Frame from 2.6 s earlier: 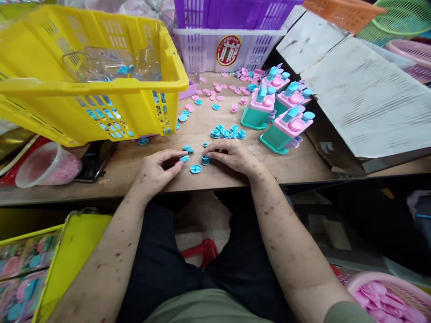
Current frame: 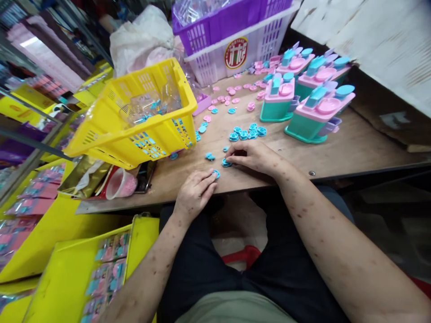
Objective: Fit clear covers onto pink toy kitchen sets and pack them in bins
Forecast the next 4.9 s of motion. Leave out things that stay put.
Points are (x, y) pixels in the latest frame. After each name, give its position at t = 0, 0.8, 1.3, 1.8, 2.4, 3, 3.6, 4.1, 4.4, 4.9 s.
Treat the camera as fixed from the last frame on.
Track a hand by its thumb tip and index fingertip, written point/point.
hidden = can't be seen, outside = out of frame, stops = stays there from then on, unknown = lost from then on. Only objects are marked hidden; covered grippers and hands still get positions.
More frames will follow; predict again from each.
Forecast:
blue toy plate: (215, 174) (206, 176) stops
small blue plastic piece: hidden (191, 160) hidden hidden (208, 163) (208, 165) (200, 157) (186, 167) (190, 172) (189, 173)
small blue plastic disc: (226, 162) (222, 160) (222, 160) (222, 160) (222, 160) (222, 160) (229, 160) (221, 153) (188, 163) (185, 173)
left hand: (214, 185)/(220, 176) (190, 169)/(192, 160) (202, 163)/(208, 161) (211, 163)/(213, 161) (204, 161)/(207, 162) (206, 162)/(212, 163) (200, 161)/(204, 158) (183, 168)/(187, 166) (188, 172)/(192, 170) (187, 172)/(191, 170)
right hand: (223, 159)/(226, 160) (201, 149)/(191, 147) (219, 165)/(214, 159) (229, 149)/(220, 146) (269, 123)/(256, 123) (257, 132)/(250, 130) (232, 165)/(224, 161) (226, 147)/(222, 149) (198, 166)/(200, 165) (199, 170)/(199, 169)

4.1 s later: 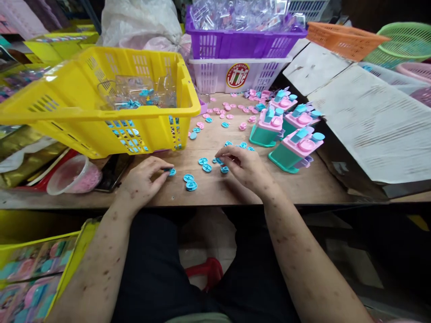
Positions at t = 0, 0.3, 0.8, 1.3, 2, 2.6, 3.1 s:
bunch of blue toy dishes: (238, 150) (238, 150) (238, 150) (238, 150) (238, 150) (234, 148) (221, 146)
small blue plastic disc: (223, 168) (182, 170) (174, 179) (173, 182) hidden hidden hidden
left hand: (169, 172)/(173, 170) (172, 177)/(177, 176) (171, 177)/(176, 175) (171, 177)/(175, 175) (195, 187)/(197, 180) (226, 138)/(230, 135) (211, 155)/(211, 151)
right hand: (219, 159)/(214, 161) (186, 172)/(188, 172) (185, 177)/(185, 176) (184, 179)/(187, 176) (245, 160)/(242, 155) (228, 151)/(234, 133) (219, 151)/(217, 138)

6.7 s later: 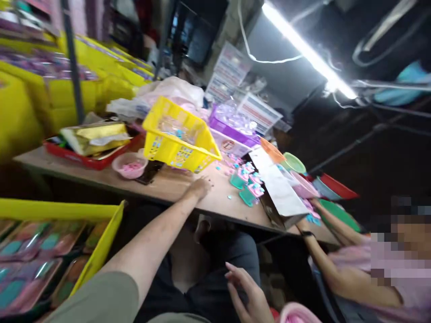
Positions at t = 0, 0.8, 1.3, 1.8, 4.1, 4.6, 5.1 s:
bunch of blue toy dishes: hidden (207, 186) (212, 189) (217, 191) hidden hidden hidden
left hand: (223, 186)/(220, 180) (215, 187)/(212, 186) unknown
right hand: (233, 285)/(227, 265) (227, 198)/(227, 194) (228, 192)/(228, 186) (230, 196)/(230, 191) (226, 194)/(223, 188) (226, 191)/(223, 188) (229, 191)/(224, 188)

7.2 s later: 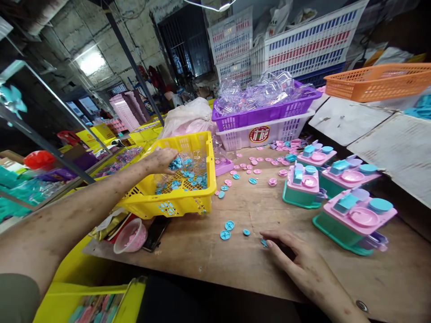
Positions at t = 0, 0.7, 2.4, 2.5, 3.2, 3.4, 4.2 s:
left hand: (174, 173)/(174, 163) (173, 183)/(191, 159) unknown

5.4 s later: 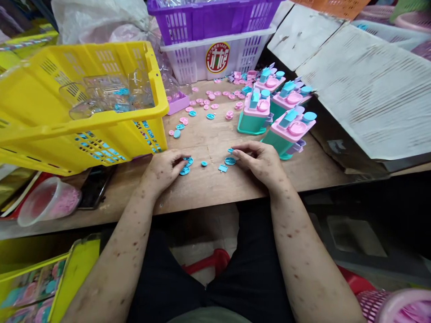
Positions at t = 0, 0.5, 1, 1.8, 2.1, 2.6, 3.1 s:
left hand: (186, 162)/(191, 157) (185, 162)/(190, 157) (186, 161)/(188, 156) (186, 162)/(191, 160) (184, 161)/(190, 159) (190, 166)/(190, 168) (182, 156)/(183, 157)
right hand: (230, 151)/(230, 149) (230, 155)/(230, 154) (228, 156)/(229, 156) (230, 160)/(228, 159) stops

